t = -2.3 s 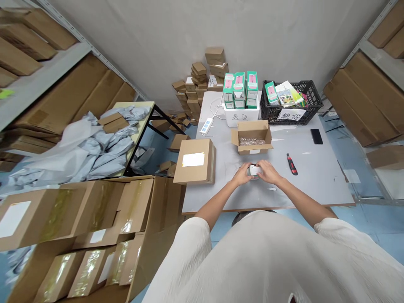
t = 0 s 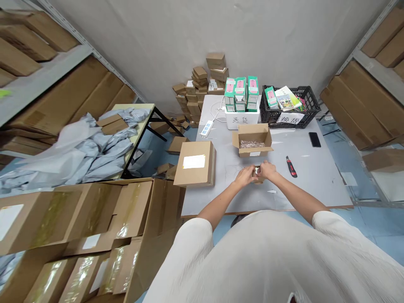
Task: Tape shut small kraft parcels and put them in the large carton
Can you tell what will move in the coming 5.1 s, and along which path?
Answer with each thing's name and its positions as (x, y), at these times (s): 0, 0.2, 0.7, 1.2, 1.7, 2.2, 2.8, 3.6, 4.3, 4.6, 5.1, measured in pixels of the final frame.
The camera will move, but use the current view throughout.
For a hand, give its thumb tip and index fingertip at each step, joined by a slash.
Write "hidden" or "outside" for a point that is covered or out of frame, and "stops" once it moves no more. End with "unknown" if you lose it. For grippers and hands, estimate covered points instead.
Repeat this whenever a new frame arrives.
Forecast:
green and white product box: (257, 173) (258, 174) (256, 171) (249, 163) (252, 165) (260, 185) stops
pale green bottle: (258, 170) (258, 169) (257, 165) (264, 157) (267, 159) (266, 160) (259, 155) (255, 155) stops
left hand: (208, 181)/(207, 174) (209, 181)/(208, 174) (206, 176)/(204, 166) (199, 168)/(195, 160) (198, 166)/(196, 161) (218, 171)/(214, 158) (212, 157)/(209, 153) (203, 148)/(201, 148) (202, 148)/(198, 147) (204, 149)/(202, 150) (204, 148)/(202, 149)
right hand: (208, 176)/(210, 173) (208, 178)/(210, 173) (212, 167)/(213, 163) (220, 155)/(223, 153) (223, 158)/(228, 156) (221, 152)/(227, 155) (212, 160)/(209, 158) (209, 163)/(206, 162) (211, 158)/(207, 161) (206, 163)/(206, 159) (207, 161)/(205, 162)

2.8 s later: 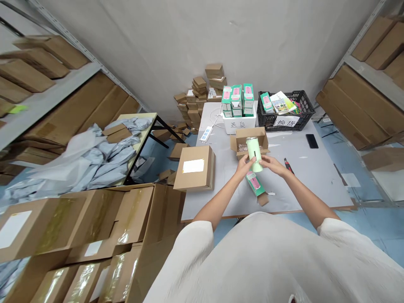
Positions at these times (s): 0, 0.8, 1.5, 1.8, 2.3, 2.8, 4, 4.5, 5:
pale green bottle: (254, 155) (251, 156) (251, 155) (249, 155) (250, 154) (250, 157) (255, 165) (262, 169) (267, 169)
left hand: (208, 159)/(206, 156) (200, 151)/(199, 151) (199, 150)/(196, 150) (201, 151)/(199, 153) (201, 150)/(200, 152) (201, 150)/(197, 155) (209, 175)/(208, 162) (207, 184)/(209, 175) (210, 193)/(217, 190)
right hand: (209, 162)/(206, 160) (206, 165)/(204, 164) (208, 160)/(204, 163) (203, 165)/(204, 162) (203, 163)/(202, 164) (205, 157)/(206, 162) (210, 173)/(204, 161) (217, 176)/(212, 166) (223, 176)/(218, 166)

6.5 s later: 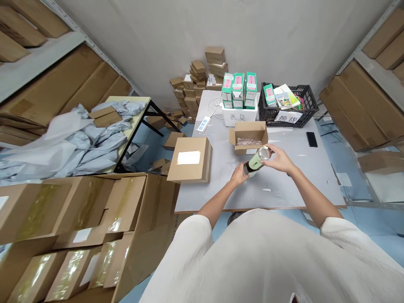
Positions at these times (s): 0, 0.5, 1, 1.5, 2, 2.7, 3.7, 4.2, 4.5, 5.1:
pale green bottle: (258, 159) (258, 161) (255, 161) (251, 164) (250, 166) (248, 170) hidden hidden hidden hidden
left hand: (202, 176)/(198, 165) (205, 177)/(201, 163) (203, 176)/(196, 158) (203, 177)/(196, 159) (202, 176)/(198, 159) (200, 183)/(196, 160) (193, 173)/(195, 166) (194, 170)/(196, 168) stops
right hand: (212, 163)/(212, 149) (210, 164)/(210, 151) (207, 165)/(207, 152) (204, 169)/(203, 157) (201, 174)/(203, 165) (214, 164)/(213, 158) (199, 172)/(202, 168) (198, 174)/(201, 169) (197, 176)/(200, 170) (196, 177)/(201, 171)

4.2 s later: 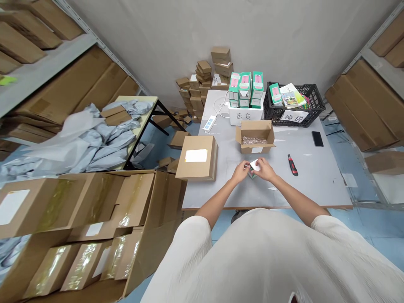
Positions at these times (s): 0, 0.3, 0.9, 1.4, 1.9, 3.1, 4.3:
green and white product box: (253, 168) (253, 169) (253, 169) (255, 172) (253, 177) (305, 127) (290, 81)
left hand: (200, 168)/(201, 166) (201, 167)/(199, 168) (200, 169)/(200, 167) (201, 169)/(200, 169) (207, 178)/(205, 165) (233, 146)/(229, 137) (234, 118)/(232, 108)
right hand: (203, 173)/(207, 167) (202, 174)/(206, 168) (201, 176)/(206, 170) (207, 173)/(210, 167) (210, 164)/(214, 157) (238, 144)/(244, 144) (237, 110)/(235, 111)

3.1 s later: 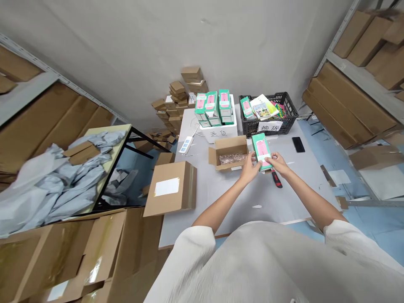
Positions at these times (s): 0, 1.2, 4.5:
green and white product box: (262, 151) (247, 107) (252, 98)
open cardboard box with bubble wrap: (230, 154) (230, 154) (203, 126)
left hand: (211, 162)/(206, 152) (212, 129)/(208, 120) (127, 169)/(125, 157)
right hand: (214, 160)/(222, 158) (212, 122)/(212, 122) (161, 148)/(162, 151)

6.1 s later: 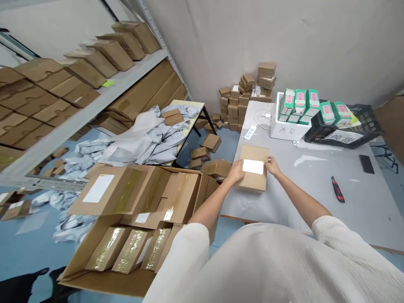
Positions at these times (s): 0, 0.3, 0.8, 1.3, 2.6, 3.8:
sealed kraft parcel with white label: (253, 168) (272, 178) (306, 191) (303, 185) (304, 192) (306, 187)
left hand: (194, 173)/(194, 161) (210, 177)/(211, 165) (239, 183)/(238, 170) (243, 200)/(246, 178) (232, 165)/(223, 158) (230, 163)/(224, 158)
right hand: (215, 164)/(217, 160) (232, 169)/(234, 164) (262, 176)/(263, 169) (261, 170)/(256, 162) (266, 169)/(266, 165) (270, 171)/(267, 167)

